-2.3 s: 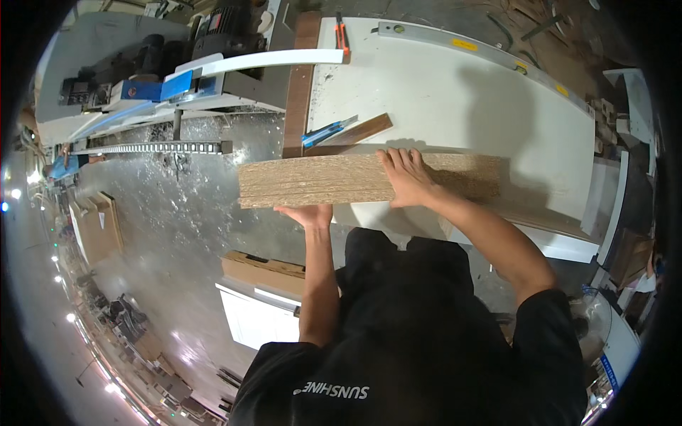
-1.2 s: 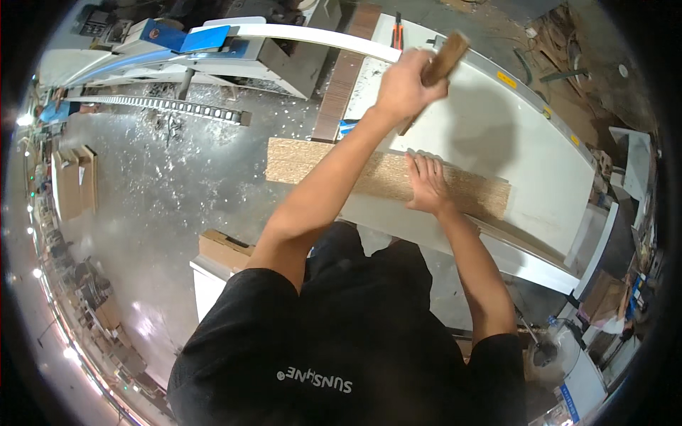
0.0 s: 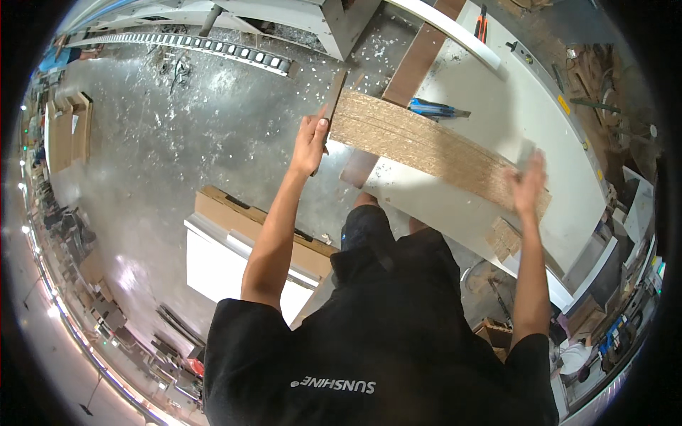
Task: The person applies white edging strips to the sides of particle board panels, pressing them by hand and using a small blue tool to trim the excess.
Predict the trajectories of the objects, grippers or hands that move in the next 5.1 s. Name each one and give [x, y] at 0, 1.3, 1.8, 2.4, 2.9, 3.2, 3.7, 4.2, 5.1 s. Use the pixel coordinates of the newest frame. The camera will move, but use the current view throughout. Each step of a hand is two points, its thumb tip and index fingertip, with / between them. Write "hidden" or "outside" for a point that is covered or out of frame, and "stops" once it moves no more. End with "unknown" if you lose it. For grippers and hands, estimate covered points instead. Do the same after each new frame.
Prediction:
brown wooden block: [329, 115] [330, 111] [332, 111] [335, 109] [336, 104] [336, 105] [351, 110] [349, 104] [339, 114]
left hand: [325, 119]/[327, 107] [322, 115]/[328, 105] [324, 118]/[327, 105] [329, 114]/[330, 104] [331, 115]/[329, 104] [336, 114]/[334, 102] [342, 108]/[360, 120] [342, 111]/[349, 103] [335, 124]/[340, 113]
right hand: [504, 172]/[536, 151] [549, 196]/[539, 201] [358, 169]/[375, 103] [353, 147]/[371, 93] [353, 148]/[368, 94] [356, 144]/[369, 93] [367, 161]/[376, 109] [362, 165]/[371, 111] [358, 167]/[370, 112]

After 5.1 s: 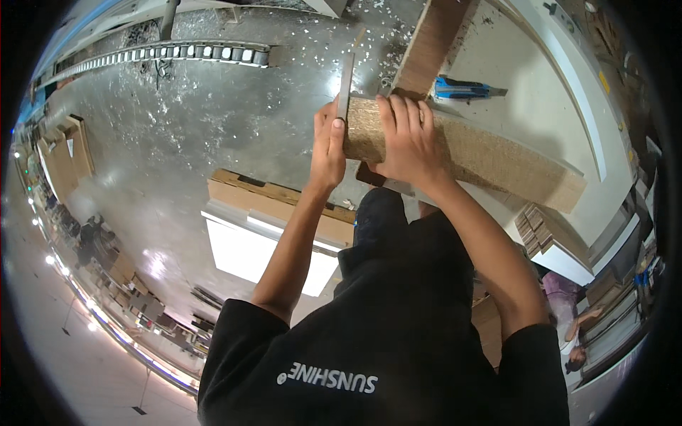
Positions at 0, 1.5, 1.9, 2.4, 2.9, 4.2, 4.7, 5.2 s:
stack of particle board strips: [469, 152] [484, 151] [488, 157] [468, 150] [444, 140] stops
brown wooden block: [343, 104] [508, 110] [520, 134] stops
blue utility knife: [466, 89] [466, 89] [475, 87] [317, 153] [343, 161] [347, 129] [347, 120] [338, 112]
left hand: [339, 120]/[343, 99] [499, 117]/[507, 94] [462, 96]/[464, 72] [312, 157]/[318, 141] [345, 164]/[355, 151] [347, 132]/[359, 120] [348, 122]/[360, 110] [335, 115]/[349, 105]
right hand: [373, 161]/[382, 96] [360, 137]/[371, 93] [360, 156]/[370, 106] [374, 153]/[383, 93] [388, 150]/[391, 91] stops

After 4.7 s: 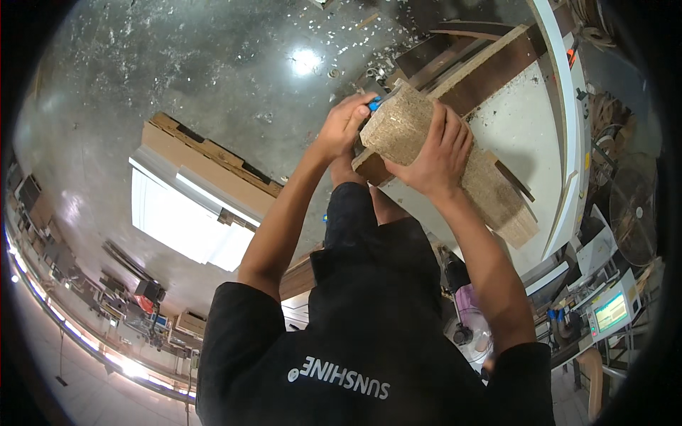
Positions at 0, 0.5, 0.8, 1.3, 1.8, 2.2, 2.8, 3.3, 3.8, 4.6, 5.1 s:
stack of particle board strips: [467, 170] [465, 166] [465, 167] [463, 165] [466, 169] [468, 169] [467, 168] [468, 169] [471, 178] [489, 194] [491, 195]
blue utility knife: [373, 104] [356, 91] [344, 150] [361, 127] [363, 124] [363, 122] [362, 125] [374, 106] [387, 80] [495, 116] [491, 114]
left hand: [367, 107]/[377, 98] [347, 91]/[361, 86] [339, 154]/[347, 143] [354, 128]/[366, 118] [358, 126]/[365, 115] [356, 124]/[364, 115] [356, 128]/[362, 117] [368, 108]/[375, 98] [380, 80]/[387, 76] [466, 153]/[491, 116] [342, 153]/[407, 79]
right hand: [393, 154]/[436, 100] [391, 154]/[434, 99] [394, 155]/[439, 100] [396, 152]/[441, 98] [394, 152]/[438, 100] [395, 153]/[438, 100] [393, 153]/[440, 100] [394, 154]/[437, 100] [391, 154]/[436, 100] [392, 179]/[421, 150] [428, 200]/[469, 160]

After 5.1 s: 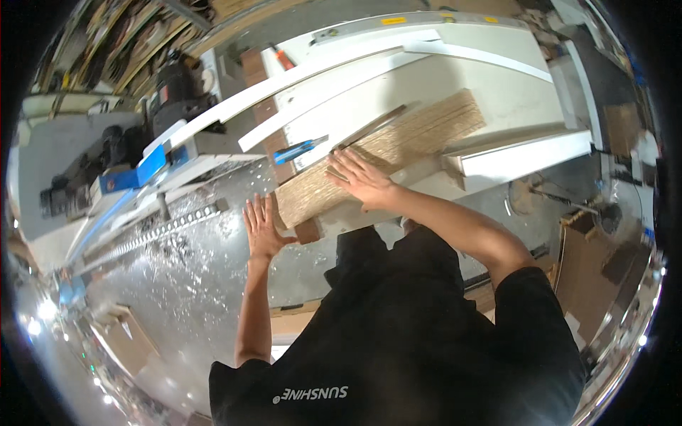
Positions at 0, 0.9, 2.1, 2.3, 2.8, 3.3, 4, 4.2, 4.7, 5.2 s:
stack of particle board strips: [384, 152] [367, 161] [499, 120] [507, 124] [518, 130] [522, 130] [516, 135] [493, 143] [529, 128] [522, 131]
left hand: [296, 243]/[266, 195] [293, 240]/[268, 203] [390, 171]/[387, 168] [404, 166]/[401, 164] [408, 166]/[403, 165] [429, 151]/[408, 144] [406, 144]/[401, 150] [403, 146]/[400, 154] [406, 143]/[401, 153] [412, 147]/[415, 152]
right hand: [362, 209]/[327, 173] [351, 201]/[314, 175] [477, 103]/[471, 114] [493, 101]/[487, 118] [515, 106]/[503, 118] [512, 109]/[501, 122] [519, 119]/[509, 128] [522, 113]/[515, 118] [556, 113]/[554, 121] [557, 114]/[553, 123]

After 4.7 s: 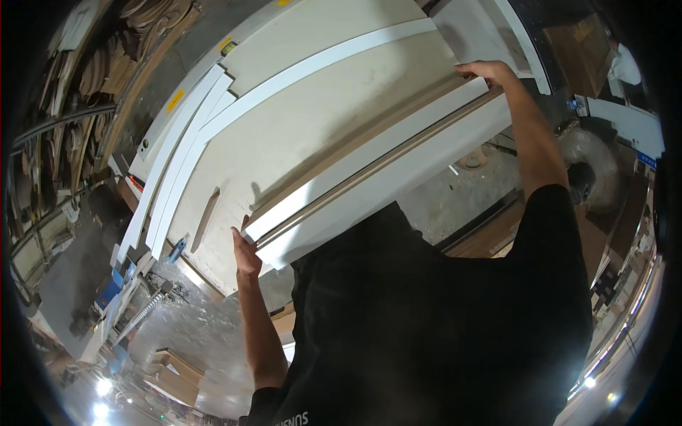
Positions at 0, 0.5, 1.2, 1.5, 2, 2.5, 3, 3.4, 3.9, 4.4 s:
stack of particle board strips: [362, 149] [351, 158] [344, 162] stops
brown wooden block: [205, 220] [205, 220] [205, 220] [202, 225] [177, 267] stops
white-faced board strip: [309, 66] [309, 66] [304, 67] [288, 84] [201, 158] [157, 187] [168, 189] [191, 207] [218, 218] [227, 227]
white-faced board strip: [165, 154] [165, 154] [165, 154] [165, 154] [165, 154] [169, 181] [184, 189] [210, 211] [234, 224] [244, 231]
left hand: [230, 228]/[249, 218] [238, 228]/[259, 212] [234, 235]/[217, 233] [219, 226]/[201, 220] [196, 236]/[168, 229] [156, 215]/[140, 203] [168, 219]/[155, 212] [195, 240]/[181, 232] [216, 253]/[201, 244] [219, 263]/[209, 250]
right hand: [453, 68]/[462, 73] [460, 64]/[465, 72] [331, 73]/[310, 53] [318, 80]/[300, 64] [224, 149]/[204, 142] [174, 181]/[155, 174] [184, 168]/[169, 167] [200, 183]/[188, 185] [240, 206]/[225, 200] [249, 228]/[239, 213]

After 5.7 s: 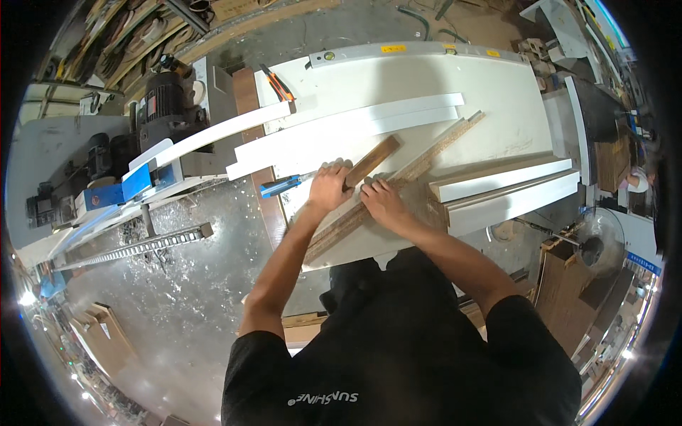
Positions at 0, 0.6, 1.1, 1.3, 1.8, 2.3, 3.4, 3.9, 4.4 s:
brown wooden block: [362, 167] [370, 162] [370, 162] [370, 162] [370, 162] [370, 162] [370, 162] [364, 161] [367, 152]
white-faced board strip: [357, 216] [347, 223] [349, 220] [348, 219] [352, 222] [370, 218] [362, 223] [354, 223] [351, 230]
white-faced board strip: [341, 135] [341, 135] [341, 135] [341, 135] [341, 135] [341, 135] [358, 177] [357, 177] [362, 186]
white-faced board strip: [341, 120] [341, 120] [341, 120] [341, 120] [344, 135] [384, 183] [379, 188] [372, 188] [371, 196]
white-faced board strip: [218, 130] [236, 120] [337, 116] [341, 114] [340, 133] [381, 180] [377, 183] [367, 183] [370, 191]
left hand: [353, 189]/[347, 167] [249, 128]/[243, 108] [347, 124]/[339, 103] [342, 128]/[333, 105] [347, 154]/[331, 126] [357, 205]/[350, 190] [331, 197]/[328, 188] [332, 191]/[328, 176] [235, 139]/[221, 115]
right hand: [367, 200]/[365, 197] [366, 201]/[362, 193] [365, 202]/[358, 192] [363, 201]/[358, 193] [365, 201]/[358, 191] [372, 199]/[358, 183] stops

